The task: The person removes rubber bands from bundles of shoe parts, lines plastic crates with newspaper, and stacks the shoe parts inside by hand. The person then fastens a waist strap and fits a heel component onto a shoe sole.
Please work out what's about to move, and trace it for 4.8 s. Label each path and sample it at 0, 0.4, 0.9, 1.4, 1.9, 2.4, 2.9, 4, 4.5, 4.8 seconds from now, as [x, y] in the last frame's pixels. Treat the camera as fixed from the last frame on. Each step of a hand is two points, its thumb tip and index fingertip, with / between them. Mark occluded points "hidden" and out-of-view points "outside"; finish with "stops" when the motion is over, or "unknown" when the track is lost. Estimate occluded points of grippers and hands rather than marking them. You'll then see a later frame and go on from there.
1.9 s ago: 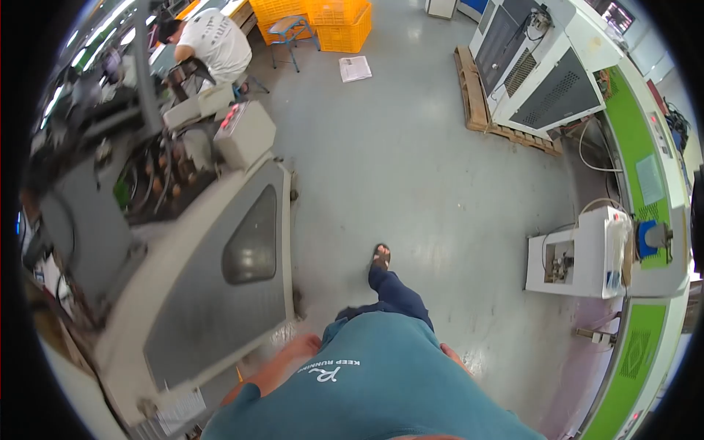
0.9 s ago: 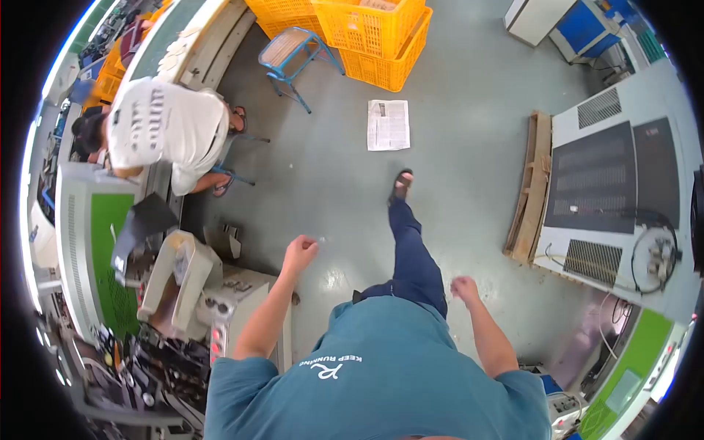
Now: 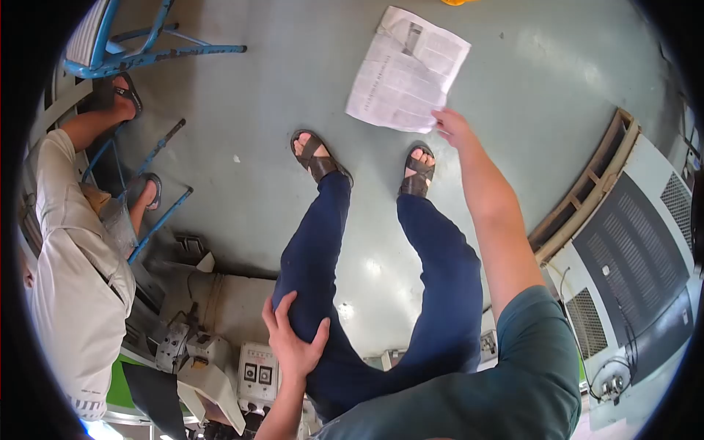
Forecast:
newspaper sheet: [407, 71] [286, 184] hidden hidden hidden hidden hidden hidden hidden hidden
left hand: [325, 325]/[292, 296] [197, 311]/[214, 289] unknown
right hand: [430, 110]/[433, 113] [340, 325]/[337, 268] unknown

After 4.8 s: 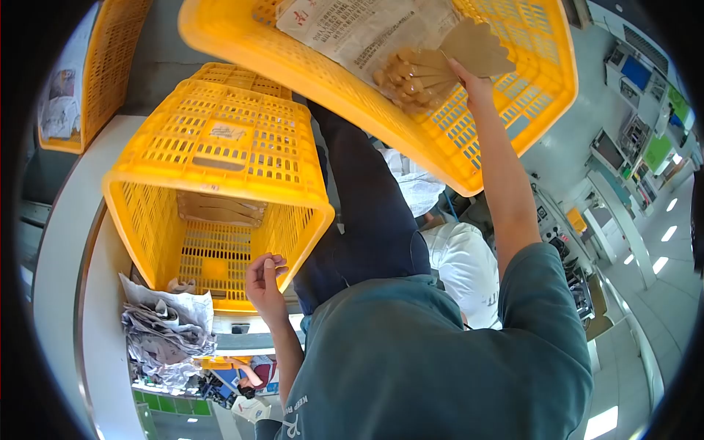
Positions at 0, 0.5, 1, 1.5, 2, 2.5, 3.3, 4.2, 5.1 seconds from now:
bundle of tan shoe soles: [445, 66] [619, 158] [261, 327] [260, 277] [277, 277] [277, 302] [325, 315] [334, 296] [354, 283]
small tan heel piece: hidden hidden [406, 93] [406, 93] [387, 77] [422, 120] [282, 411] [283, 380] [313, 357]
white rubber band: hidden hidden [288, 406] [247, 309] [272, 279] [265, 334] [326, 352] [337, 329] [364, 315]
left hand: [269, 262]/[270, 256] [264, 340]/[248, 325] [303, 386]/[257, 331] [275, 340]/[241, 290] [286, 300]/[270, 272] [279, 349]/[264, 324] [333, 356]/[322, 342] [339, 334]/[332, 321] [363, 321]/[357, 306]
right hand: [454, 63]/[462, 56] [624, 226]/[653, 197] [356, 435]/[308, 385] [436, 33]/[434, 31] [382, 77]/[390, 76] [425, 99]/[419, 69] [269, 403]/[262, 398] [272, 372]/[276, 367] [307, 356]/[311, 349]

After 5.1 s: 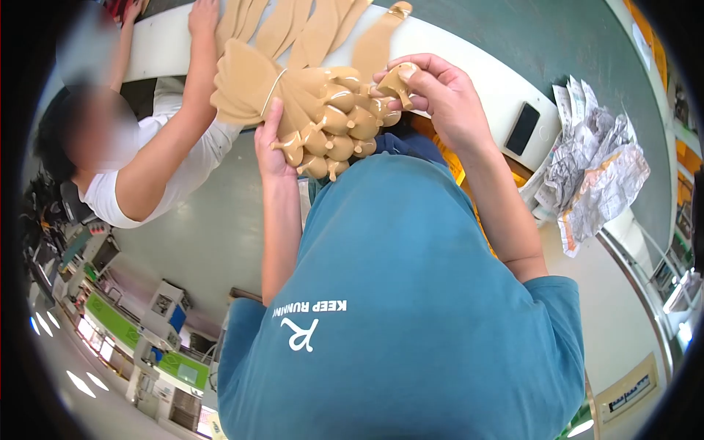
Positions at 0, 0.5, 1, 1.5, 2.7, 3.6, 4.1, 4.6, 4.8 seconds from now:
bundle of tan shoe soles: [299, 106] [280, 96] [273, 96] [263, 92] [281, 82] [284, 84] [282, 82] [302, 60] [327, 45]
small tan heel piece: [396, 82] [252, 58] [193, 61] [173, 64] [262, 21] [384, 36] [550, 123] [542, 125] [546, 128]
white rubber band: [272, 92] [267, 83] [270, 82] [259, 83] [277, 73] [274, 69] [263, 62] [280, 38] [324, 27]
left hand: [276, 102]/[286, 93] [267, 92]/[280, 89] [268, 87]/[280, 75] [256, 89]/[268, 79] [271, 80]/[283, 73] [271, 78]/[281, 72] [261, 73]/[273, 67] [297, 59]/[291, 46] [343, 53]/[328, 37]
right hand: [408, 70]/[391, 66] [221, 22]/[219, 29] [201, 48]/[203, 50] [185, 47]/[186, 49] outside [411, 34]/[400, 27] [539, 118]/[551, 118] [543, 121]/[555, 115] [543, 98]/[549, 92]

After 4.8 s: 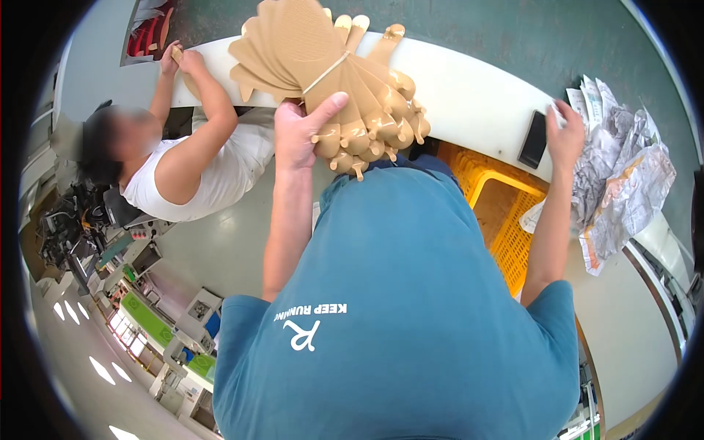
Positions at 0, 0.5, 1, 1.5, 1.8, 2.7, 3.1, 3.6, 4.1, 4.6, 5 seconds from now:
bundle of tan shoe soles: [330, 88] [361, 67] [367, 58] [372, 70] [369, 77] [366, 115] [303, 99] [293, 104] [323, 84] [370, 53] [441, 69]
white rubber band: [326, 73] [340, 60] [328, 56] [313, 81] [303, 87] hidden [583, 115] [563, 140] [565, 148] [588, 170] [588, 170]
left hand: [342, 96]/[332, 80] [373, 90]/[366, 54] [377, 94]/[376, 53] [375, 102]/[375, 57] [376, 107]/[379, 62] [327, 119]/[331, 98] [305, 129]/[304, 113] [299, 133]/[292, 116] [322, 108]/[314, 89] [367, 74]/[359, 51] [430, 95]/[420, 67]
right hand: [550, 109]/[556, 102] [410, 62]/[405, 55] [412, 53]/[416, 48] [402, 75]/[398, 68] [396, 71]/[393, 66] unknown

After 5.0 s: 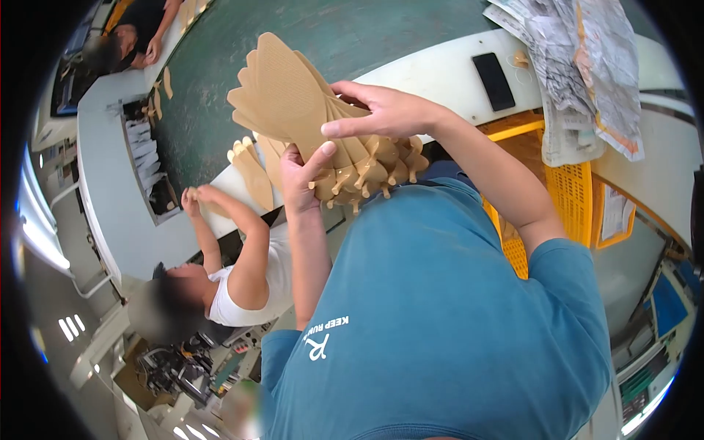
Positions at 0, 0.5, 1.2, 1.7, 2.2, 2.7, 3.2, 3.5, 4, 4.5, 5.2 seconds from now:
bundle of tan shoe soles: [321, 123] [412, 163] [489, 248] [519, 249] [537, 261] [540, 286] [544, 285] [533, 305] [532, 306] [534, 309] [520, 320]
pair of tan shoe soles: hidden hidden hidden hidden hidden hidden hidden hidden hidden [558, 306] [562, 290]
left hand: [329, 146]/[319, 128] [399, 158]/[415, 138] [479, 233]/[481, 231] [500, 253]/[513, 232] [518, 263]/[527, 251] [525, 288]/[534, 280] [533, 296]/[538, 285] [533, 312]/[538, 299] [529, 316]/[533, 303] [536, 311]/[541, 300] [551, 288]/[552, 280]
right hand: [330, 133]/[328, 96] [410, 180]/[439, 144] [486, 270]/[507, 258] [515, 273]/[523, 253] [530, 283]/[536, 268] [528, 303]/[534, 299] [531, 302]/[540, 296] [525, 316]/[530, 311] [527, 319]/[530, 309] [526, 325]/[530, 315] [517, 328]/[519, 319]

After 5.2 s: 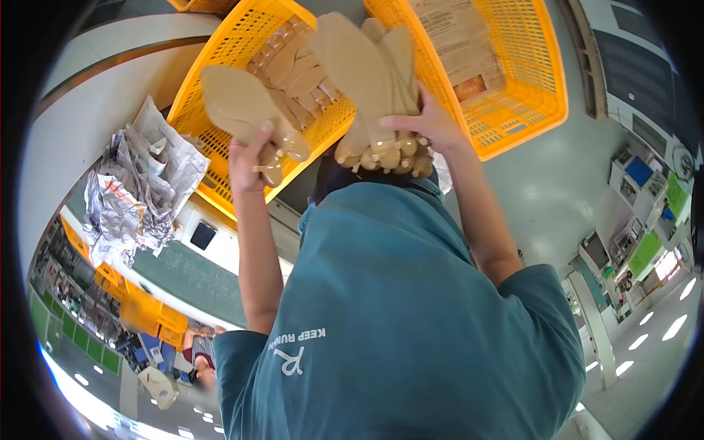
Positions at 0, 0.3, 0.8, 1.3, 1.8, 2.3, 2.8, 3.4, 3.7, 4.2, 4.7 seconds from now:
bundle of tan shoe soles: [380, 101] [401, 72] [341, 69] [335, 92] [330, 87] [266, 102] [265, 101] [292, 78] [309, 67] [312, 70] [307, 78]
pair of tan shoe soles: [249, 115] [226, 126] [248, 123] [244, 116] [249, 108] [226, 115] [226, 115] [226, 115] [226, 115] [226, 115] hidden
pair of tan shoe soles: hidden hidden hidden hidden hidden hidden [244, 110] [218, 124] [256, 113] [273, 126] [257, 118]
left hand: [268, 125]/[264, 116] [243, 137]/[239, 130] [264, 130]/[262, 129] [238, 134]/[237, 126] [229, 118]/[224, 102] [267, 113]/[267, 104] [266, 110]/[260, 107] [237, 123]/[231, 121] [254, 147]/[251, 137] [251, 141]/[251, 133] [242, 136]/[246, 130]
right hand: [384, 122]/[392, 79] [408, 86]/[416, 60] [353, 94]/[356, 62] [347, 114]/[346, 87] [339, 114]/[339, 91] [272, 123]/[274, 90] [274, 111]/[278, 83] [301, 94]/[301, 65] [316, 88]/[318, 59] [321, 95]/[325, 67] [314, 99]/[318, 73]

